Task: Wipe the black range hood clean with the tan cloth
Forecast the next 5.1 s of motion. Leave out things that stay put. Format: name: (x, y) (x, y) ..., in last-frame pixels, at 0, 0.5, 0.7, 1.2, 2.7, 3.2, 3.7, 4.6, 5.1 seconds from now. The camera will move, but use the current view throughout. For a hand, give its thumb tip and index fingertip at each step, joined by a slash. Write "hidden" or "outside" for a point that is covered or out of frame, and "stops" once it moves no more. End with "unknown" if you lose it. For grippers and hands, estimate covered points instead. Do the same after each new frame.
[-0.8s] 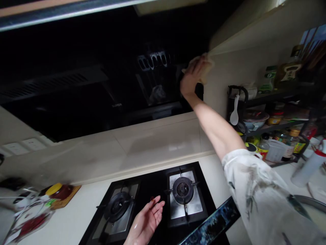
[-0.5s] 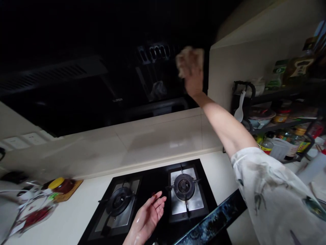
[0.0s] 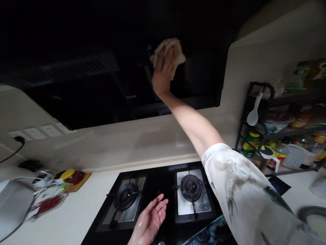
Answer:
tan cloth: (169, 55) (214, 56) (196, 56) (169, 66) (166, 106) (186, 102) (196, 101) (214, 98) (202, 84)
left hand: (158, 201)/(162, 196) (156, 203)/(160, 198) (151, 208)/(155, 202) (149, 186)/(152, 180) (152, 197)/(156, 191) (142, 202)/(147, 196) (123, 214)/(129, 209) (132, 207)/(136, 202) (139, 202)/(143, 199)
right hand: (161, 64)/(162, 50) (193, 60)/(187, 57) (178, 52)/(191, 50) (168, 81)/(160, 73) (161, 111)/(161, 107) (174, 110)/(171, 109) unknown

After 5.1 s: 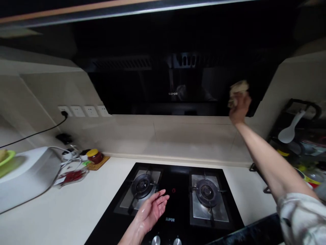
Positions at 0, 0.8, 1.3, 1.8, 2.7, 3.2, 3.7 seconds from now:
tan cloth: (238, 93) (115, 84) (157, 96) (151, 94) (139, 87) (262, 72) (249, 58)
left hand: (161, 192)/(164, 190) (130, 187)/(135, 186) (135, 178)/(138, 178) (132, 174)/(135, 174) (142, 177)/(145, 175) (163, 180)/(167, 177) (161, 181)/(165, 179)
right hand: (233, 103)/(232, 94) (117, 93)/(115, 88) (160, 102)/(158, 101) unknown

